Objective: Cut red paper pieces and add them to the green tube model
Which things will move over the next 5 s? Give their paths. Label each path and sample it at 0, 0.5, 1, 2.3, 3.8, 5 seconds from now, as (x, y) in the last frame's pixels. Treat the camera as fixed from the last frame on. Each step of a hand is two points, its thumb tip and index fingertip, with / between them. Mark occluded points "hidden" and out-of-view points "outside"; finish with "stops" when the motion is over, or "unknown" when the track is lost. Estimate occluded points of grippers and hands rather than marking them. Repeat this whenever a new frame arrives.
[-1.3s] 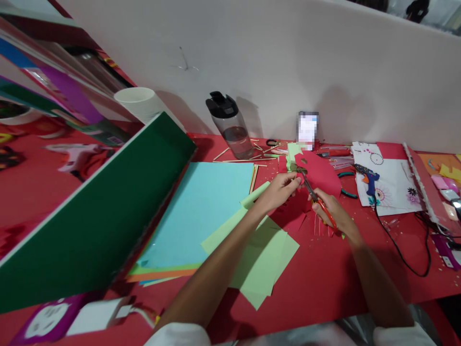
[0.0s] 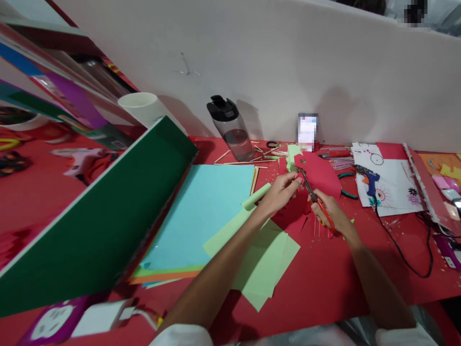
left hand: (304, 178)/(299, 188) (304, 180)/(299, 190) (303, 183)/(297, 192) (307, 175)/(302, 186) (305, 180)/(299, 191) (303, 188)/(296, 196)

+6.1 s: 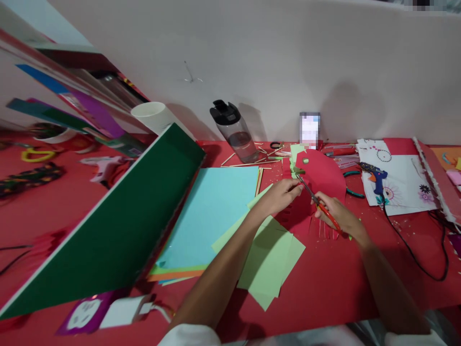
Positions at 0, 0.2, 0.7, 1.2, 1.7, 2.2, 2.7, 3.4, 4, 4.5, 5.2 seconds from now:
scissors with yellow and red handles: (317, 201) (317, 201) (318, 198) (332, 197) (343, 209) (335, 223) (343, 222) stops
large red paper sheet: (314, 190) (315, 190) (315, 189) (315, 191) (321, 198) (317, 220) (316, 233) stops
small red paper circle: hidden hidden hidden hidden hidden (297, 216) (295, 233) hidden hidden hidden hidden
bundle of wrapped wooden sticks: hidden hidden hidden hidden hidden (332, 160) (332, 160) (332, 160) (333, 154) (329, 154) (372, 149)
left hand: (304, 186)/(296, 196) (302, 187)/(294, 196) (302, 186)/(296, 197) (302, 186)/(296, 197) (309, 200)/(299, 207) (305, 226)/(292, 230) (294, 245)/(287, 248) (285, 233)/(277, 236) (283, 233)/(280, 238) (283, 231)/(281, 238) (285, 229)/(282, 235)
right hand: (309, 212)/(314, 207) (308, 212)/(315, 208) (310, 207)/(316, 206) (322, 203)/(327, 198) (344, 220)/(339, 214) (343, 231)/(333, 225) (346, 222)/(341, 218) (335, 164)/(333, 154) (342, 152)/(339, 149) (341, 152)/(334, 151) (360, 162)/(358, 158)

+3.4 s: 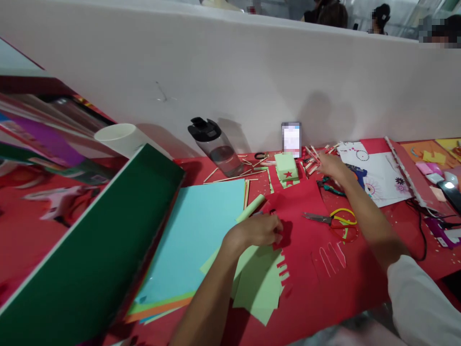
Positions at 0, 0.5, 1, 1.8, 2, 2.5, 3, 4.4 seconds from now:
bundle of wrapped wooden sticks: (314, 161) (317, 158) (313, 158) (349, 151) (343, 176) (344, 184) hidden (295, 198)
left hand: (279, 241)/(270, 245) (276, 242)/(274, 246) (276, 239)/(275, 247) (278, 237)/(275, 244) (279, 237)/(275, 243) (279, 236)/(275, 243) (281, 226)/(275, 233) (274, 188)/(274, 188)
right hand: (320, 167)/(317, 158) (325, 155)/(322, 152) (324, 156)/(318, 155) (340, 163)/(338, 160) (331, 177)/(335, 179) (333, 175)/(338, 189) unknown

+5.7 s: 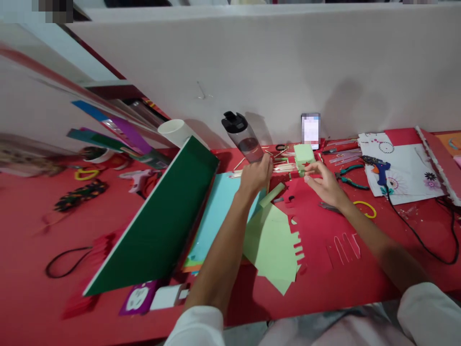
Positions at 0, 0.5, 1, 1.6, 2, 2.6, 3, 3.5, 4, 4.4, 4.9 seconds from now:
small red paper circle: hidden hidden hidden (325, 195) (326, 195) (325, 200) (324, 199) (320, 201) (316, 204) stops
light green paper tube: (272, 195) (272, 195) (272, 195) (272, 195) (272, 195) (277, 193) (298, 196) (316, 205) (313, 207) stops
bundle of wrapped wooden sticks: (268, 170) (252, 166) (255, 167) stops
left hand: (271, 163)/(267, 162) (262, 158)/(259, 156) (263, 159)/(261, 160) (325, 195)/(319, 205) (329, 194)/(324, 208) (280, 190)/(277, 193) (307, 200)/(304, 193) (322, 217)/(323, 211) (321, 217)/(323, 216) (321, 217)/(323, 215) (319, 217)/(323, 212)
right hand: (304, 177)/(306, 173) (329, 192)/(328, 192) (329, 198)/(328, 200) (325, 199)/(324, 191) (326, 198)/(326, 192) (324, 201)/(326, 200) (326, 199)/(326, 198) (327, 204)/(320, 204) (325, 211)/(314, 208) (325, 211)/(314, 206) (320, 212)/(317, 199)

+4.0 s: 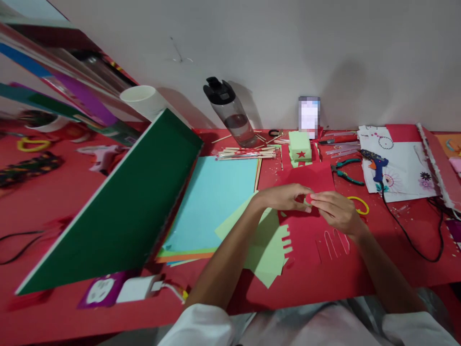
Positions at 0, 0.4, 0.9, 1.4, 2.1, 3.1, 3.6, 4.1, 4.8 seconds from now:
light green paper tube: (306, 203) (307, 203) (307, 205) (308, 207) (311, 204) (311, 203) (334, 183) (337, 182) (340, 180)
left hand: (314, 212)/(315, 211) (314, 212)/(316, 211) (311, 213)/(315, 207) (305, 206)/(315, 198) (309, 208)/(312, 202) (306, 194)/(301, 197) (301, 200)/(306, 197) (301, 209)/(306, 205) (300, 213)/(308, 213)
right hand: (318, 207)/(307, 204) (318, 207)/(307, 201) (313, 208)/(311, 194) (308, 208)/(315, 201) (310, 207)/(314, 204) (308, 210)/(316, 202) (340, 179)/(349, 174) (344, 176)/(351, 165) (348, 175)/(354, 166)

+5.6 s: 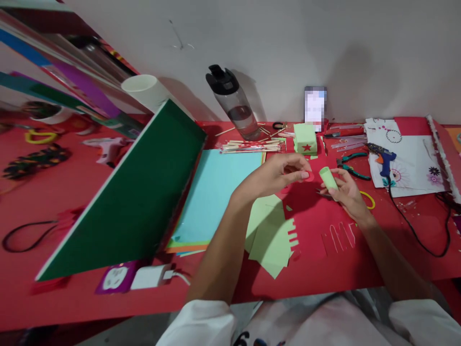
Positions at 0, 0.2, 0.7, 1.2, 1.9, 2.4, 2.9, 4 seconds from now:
small red paper circle: (310, 176) (317, 182) (329, 201) (334, 202) (336, 205) (338, 203) (339, 202) (340, 192)
light green paper tube: (329, 182) (328, 189) (333, 199) (336, 201) (337, 204) (338, 203) (338, 203) (342, 196)
left hand: (313, 174)/(309, 177) (320, 181)/(315, 184) (333, 201)/(326, 200) (337, 201)/(329, 202) (337, 205)/(333, 198) (337, 206)/(337, 198) (339, 208)/(346, 202) (342, 188)/(339, 191)
right hand: (328, 189)/(331, 175) (319, 198)/(320, 187) (321, 204)/(326, 202) (319, 204)/(324, 206) (320, 204)/(325, 207) (317, 206)/(323, 206) (319, 208)/(320, 203) (325, 199)/(331, 197)

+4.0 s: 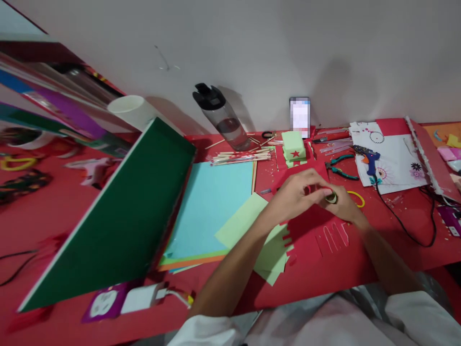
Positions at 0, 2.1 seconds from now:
large red paper sheet: (310, 213) (323, 235)
light green paper tube: (331, 197) (306, 171)
left hand: (328, 189)/(326, 193) (299, 191)/(300, 195)
right hand: (315, 201)/(321, 200) (352, 202)/(341, 196)

